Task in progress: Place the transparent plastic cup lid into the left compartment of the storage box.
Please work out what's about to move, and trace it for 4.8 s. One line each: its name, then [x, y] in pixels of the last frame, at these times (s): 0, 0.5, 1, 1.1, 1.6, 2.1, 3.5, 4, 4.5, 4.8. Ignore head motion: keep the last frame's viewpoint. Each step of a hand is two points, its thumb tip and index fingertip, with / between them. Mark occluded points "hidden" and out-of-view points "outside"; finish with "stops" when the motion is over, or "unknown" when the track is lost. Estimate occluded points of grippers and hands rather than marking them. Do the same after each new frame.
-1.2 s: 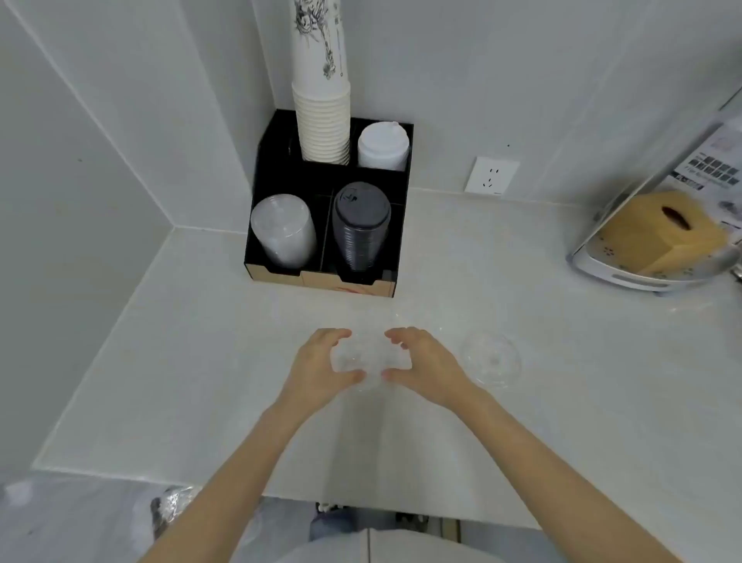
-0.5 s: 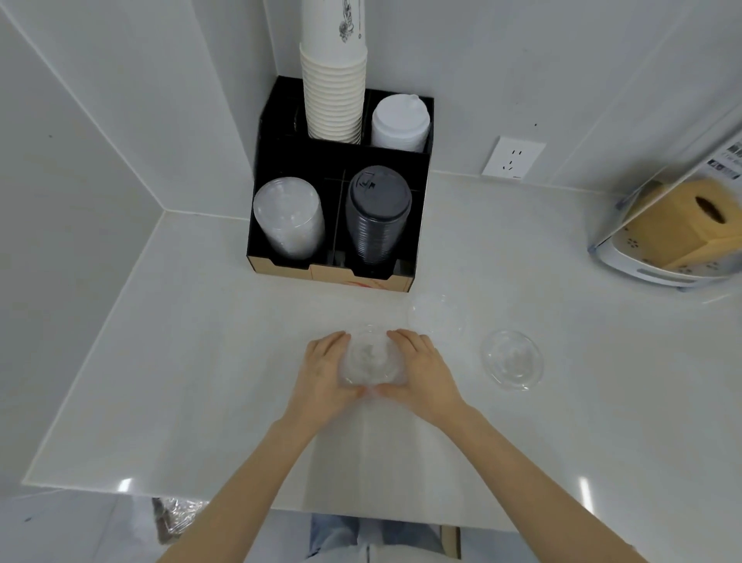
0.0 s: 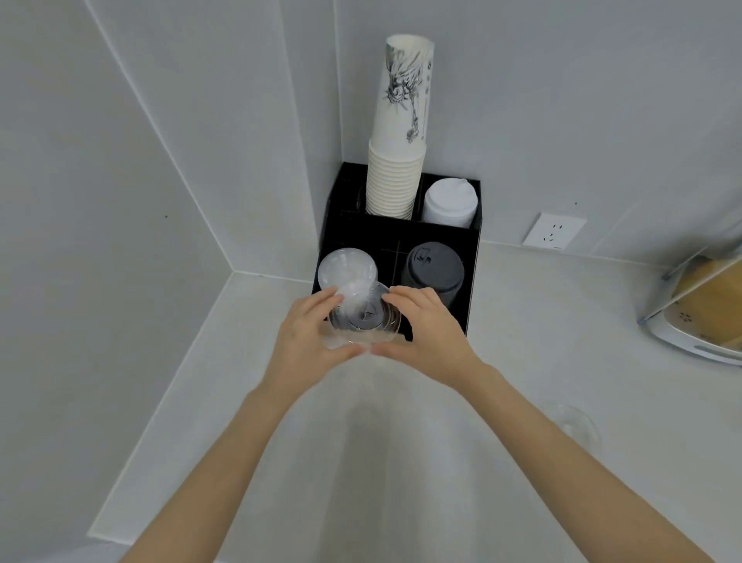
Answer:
transparent plastic cup lid: [364, 313] [343, 268] [345, 270] [346, 270] [349, 272] [349, 272] [349, 272] hidden hidden hidden
transparent plastic cup lid: [484, 387] [484, 387] [484, 387] [484, 387] [484, 387] [484, 387] [465, 318] [359, 260] [347, 268] [349, 272]
left hand: [364, 349]/[343, 294] [345, 298]/[326, 259] [341, 296]/[330, 267] [344, 294]/[331, 266] [344, 292]/[332, 266] [443, 356]/[438, 333] [463, 354]/[449, 313] [357, 292]/[340, 258] [344, 290]/[329, 266] [344, 295]/[332, 271]
right hand: [365, 347]/[381, 292] [348, 293]/[354, 253] [356, 287]/[360, 258] [356, 287]/[361, 259] [377, 267]/[377, 230] [506, 325]/[499, 309] [482, 351]/[487, 311] [372, 290]/[380, 252] [353, 285]/[364, 258] [356, 289]/[366, 261]

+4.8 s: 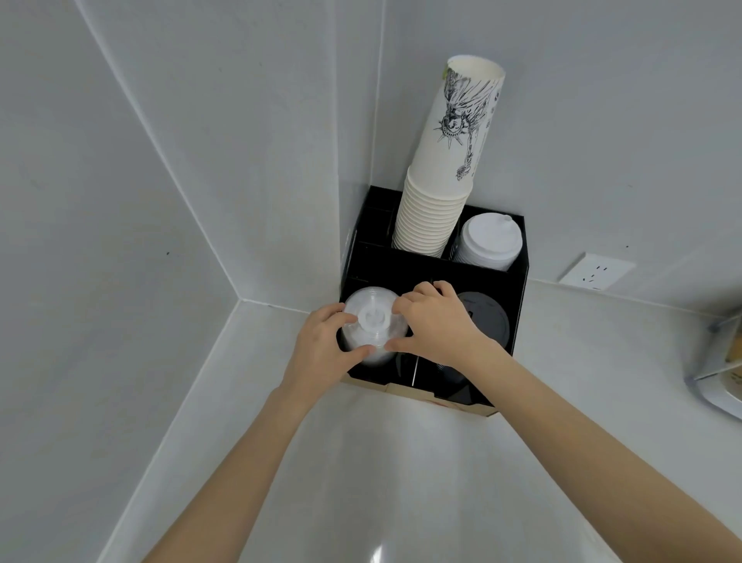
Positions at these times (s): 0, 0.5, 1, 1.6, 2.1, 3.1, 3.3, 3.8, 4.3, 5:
transparent plastic cup lid: [629, 533] [629, 533] [629, 533] [629, 533] [620, 520] [454, 367] [398, 333] [372, 316] stops
left hand: [372, 349]/[358, 319] [372, 352]/[355, 313] [500, 414]/[487, 381] [620, 548]/[603, 498] [617, 552]/[604, 501] [457, 418]/[427, 350] [398, 376]/[376, 322] [371, 348]/[351, 306] stops
right hand: [385, 342]/[395, 307] [392, 338]/[399, 294] [557, 384]/[555, 357] outside/[647, 508] outside/[634, 506] [462, 413]/[469, 346] [413, 373]/[419, 311] [381, 345]/[386, 298] [384, 335]/[389, 297] [401, 312]/[404, 300]

